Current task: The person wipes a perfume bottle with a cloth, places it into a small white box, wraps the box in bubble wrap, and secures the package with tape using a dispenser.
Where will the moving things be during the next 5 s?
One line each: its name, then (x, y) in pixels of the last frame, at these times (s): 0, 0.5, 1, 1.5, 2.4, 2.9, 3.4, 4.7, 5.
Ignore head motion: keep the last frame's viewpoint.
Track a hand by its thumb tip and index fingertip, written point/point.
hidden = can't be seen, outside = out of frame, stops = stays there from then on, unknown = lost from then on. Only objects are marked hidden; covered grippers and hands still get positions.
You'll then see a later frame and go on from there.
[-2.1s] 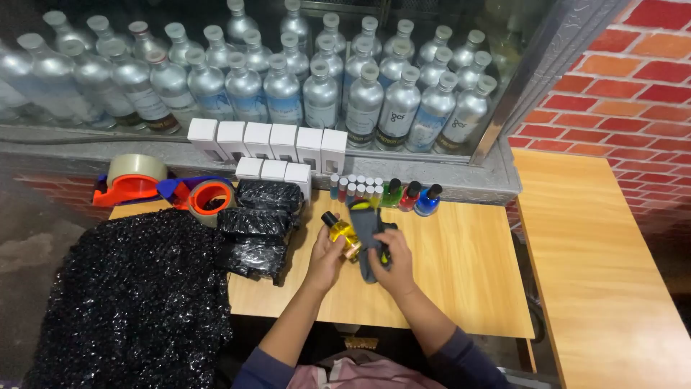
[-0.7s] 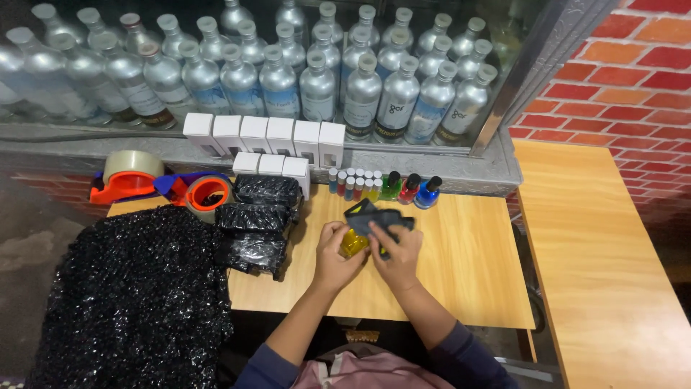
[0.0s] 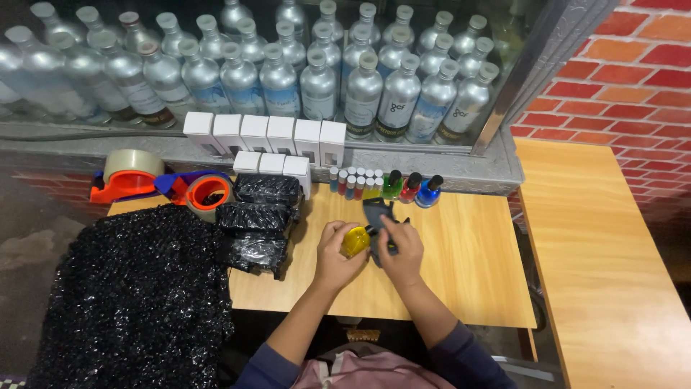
grey and yellow cloth: (380, 227) (374, 244) (371, 229) (376, 239) (370, 241) (372, 237) (370, 236) (367, 237) (377, 236)
left hand: (367, 250)/(357, 226) (367, 245)/(351, 217) (363, 243)/(368, 239) (366, 247)/(367, 240) (355, 237)/(354, 217) (343, 230)/(356, 221) (366, 250)/(352, 217) (361, 252)/(351, 224) (367, 246)/(355, 228)
right hand: (384, 232)/(379, 219) (374, 240)/(374, 234) (370, 246)/(366, 232) (388, 227)/(374, 223) (366, 245)/(364, 228) (368, 241)/(363, 226) (369, 240)/(367, 224) (366, 247)/(362, 232) (378, 234)/(373, 222)

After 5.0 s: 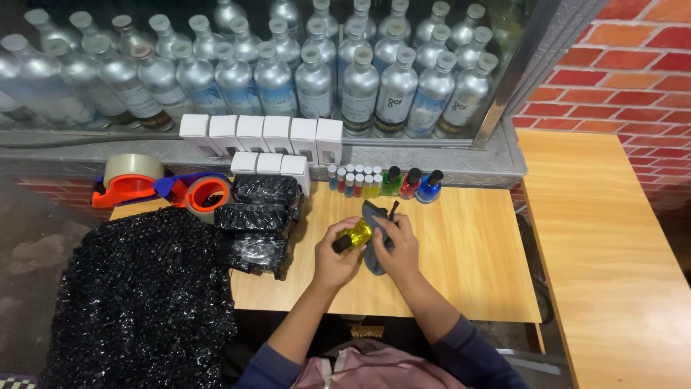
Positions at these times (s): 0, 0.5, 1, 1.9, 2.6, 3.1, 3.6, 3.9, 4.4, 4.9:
yellow perfume bottle with black cap: (355, 236) (351, 229) (349, 227) (349, 224) (348, 230) (347, 225) (347, 225) (345, 232) (351, 233) (356, 252)
grey and yellow cloth: (377, 233) (375, 234) (360, 238) (371, 236) (349, 238) (365, 238) (351, 241) (363, 246) (356, 244) (367, 231)
left hand: (367, 244)/(354, 227) (365, 242)/(339, 216) (346, 231)/(343, 209) (355, 232)/(335, 206) (331, 227)/(344, 215) (357, 235)/(347, 215) (335, 224)/(346, 213) (328, 227)/(341, 215) (340, 228)/(354, 217) (360, 237)/(367, 229)
right hand: (378, 231)/(373, 219) (376, 230)/(372, 216) (353, 255)/(351, 237) (356, 248)/(367, 229) (348, 259)/(339, 239) (355, 250)/(359, 228) (348, 268)/(344, 240) (359, 243)/(359, 232) (356, 262)/(349, 249) (366, 247)/(357, 234)

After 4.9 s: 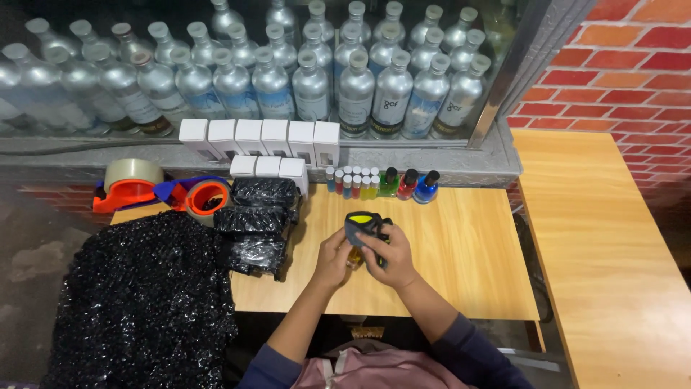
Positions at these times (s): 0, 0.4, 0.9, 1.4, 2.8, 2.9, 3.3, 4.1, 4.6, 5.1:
yellow perfume bottle with black cap: (354, 252) (351, 241) (340, 230) (347, 230) (342, 223) (343, 223) (348, 230) (351, 237) (356, 232) (351, 243)
grey and yellow cloth: (365, 231) (370, 234) (359, 240) (364, 235) (357, 246) (362, 244) (351, 244) (367, 244) (372, 226) (361, 229)
left hand: (358, 237)/(365, 229) (345, 232)/(350, 219) (342, 230)/(343, 218) (335, 226)/(346, 217) (337, 225)/(335, 212) (337, 227)/(331, 214) (335, 229)/(348, 217) (334, 231)/(353, 217) (350, 259)/(351, 215) (356, 260)/(355, 219)
right hand: (364, 247)/(355, 234) (371, 231)/(365, 213) (353, 256)/(351, 235) (349, 252)/(357, 219) (352, 259)/(352, 254) (357, 255)/(361, 250) (349, 266)/(340, 243) (344, 261)/(354, 232) (362, 246)/(368, 215) (363, 253)/(357, 220)

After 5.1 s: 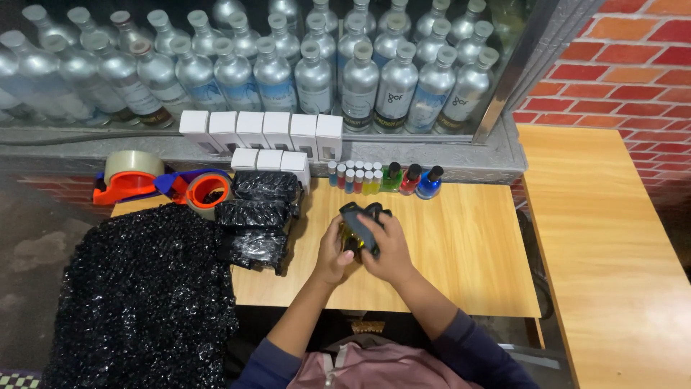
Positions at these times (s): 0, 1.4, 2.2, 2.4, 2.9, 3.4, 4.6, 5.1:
yellow perfume bottle with black cap: (352, 239) (350, 235) (354, 223) (354, 226) (355, 224) (337, 219) (338, 217) (347, 225)
grey and yellow cloth: (363, 225) (364, 230) (371, 229) (370, 227) (371, 232) (364, 238) (365, 240) (365, 235)
left hand: (357, 256)/(356, 214) (340, 224)/(357, 228) (360, 234)/(349, 204) (368, 240)/(354, 214) (353, 227)/(351, 211) (339, 219)/(335, 208) (333, 215)/(342, 207) (348, 221)/(356, 217)
right hand: (364, 248)/(358, 216) (364, 240)/(363, 212) (371, 230)/(368, 208) (371, 229)/(366, 208) (369, 233)/(370, 209) (359, 240)/(359, 226) (355, 246)/(360, 241) (363, 239)/(359, 218)

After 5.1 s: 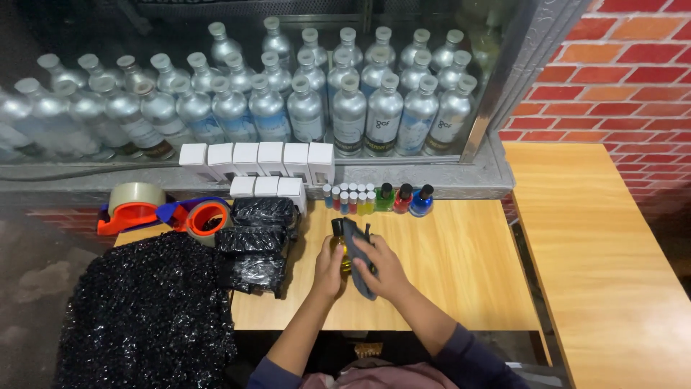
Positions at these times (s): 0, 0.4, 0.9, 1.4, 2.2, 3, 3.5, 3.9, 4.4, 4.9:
yellow perfume bottle with black cap: (341, 247) (340, 248) (343, 248) (347, 258) (350, 252) (335, 247) (333, 242) (339, 247) (330, 241) (356, 253)
grey and yellow cloth: (358, 256) (349, 256) (353, 257) (362, 244) (370, 250) (357, 259) (354, 270) (360, 259) (386, 244) (391, 247)
left hand: (342, 243)/(350, 239) (325, 239)/(347, 244) (329, 241)/(348, 240) (362, 261)/(353, 238) (361, 254)/(356, 239) (327, 240)/(339, 231) (326, 236)/(340, 230) (342, 249)/(337, 233) (350, 246)/(325, 233) (376, 267)/(354, 244)
right hand: (357, 260)/(353, 240) (347, 277)/(337, 262) (349, 274)/(340, 256) (357, 267)/(354, 258) (369, 244)/(364, 233) (347, 265)/(349, 249) (343, 284)/(349, 275) (348, 267)/(356, 260) (383, 248)/(391, 233) (397, 239)/(404, 233)

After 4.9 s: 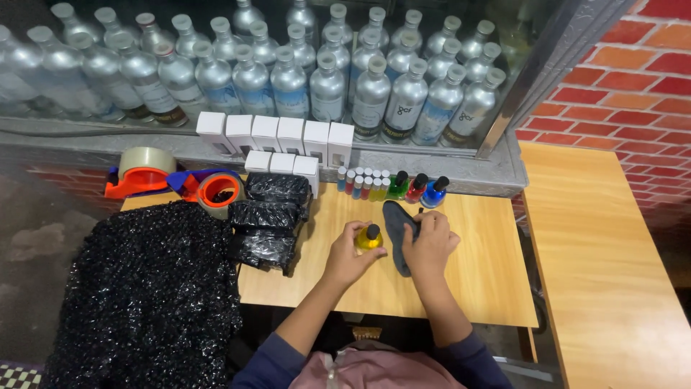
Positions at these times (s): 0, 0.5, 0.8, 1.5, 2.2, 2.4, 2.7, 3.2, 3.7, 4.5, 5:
yellow perfume bottle with black cap: (369, 238) (372, 238) (372, 238) (380, 237) (380, 237) (382, 236) (384, 235) (379, 237) (378, 237) (377, 244) (377, 244)
grey and yellow cloth: (401, 234) (422, 235) stops
small white box: (340, 144) (340, 144) (340, 144) (344, 142) (365, 172) (361, 212) (359, 224) (360, 224) (365, 219) (356, 221) (358, 217)
left hand: (388, 253)/(366, 229) (366, 252)/(362, 216) (347, 247)/(347, 219) (348, 159)/(358, 136) (368, 190)/(380, 160) (366, 227)/(374, 201) (365, 243)/(370, 216) (356, 231)/(359, 217) (362, 218)/(367, 213) (348, 217)/(355, 206) (368, 216)/(363, 203)
right hand: (408, 228)/(416, 222) (365, 246)/(383, 216) (361, 248)/(378, 211) (365, 243)/(383, 217) (369, 244)/(383, 220) (371, 245)/(383, 219) (369, 246)/(391, 214) (367, 243)/(376, 219) (368, 242)/(378, 227) (363, 245)/(372, 229) (364, 246)/(370, 229)

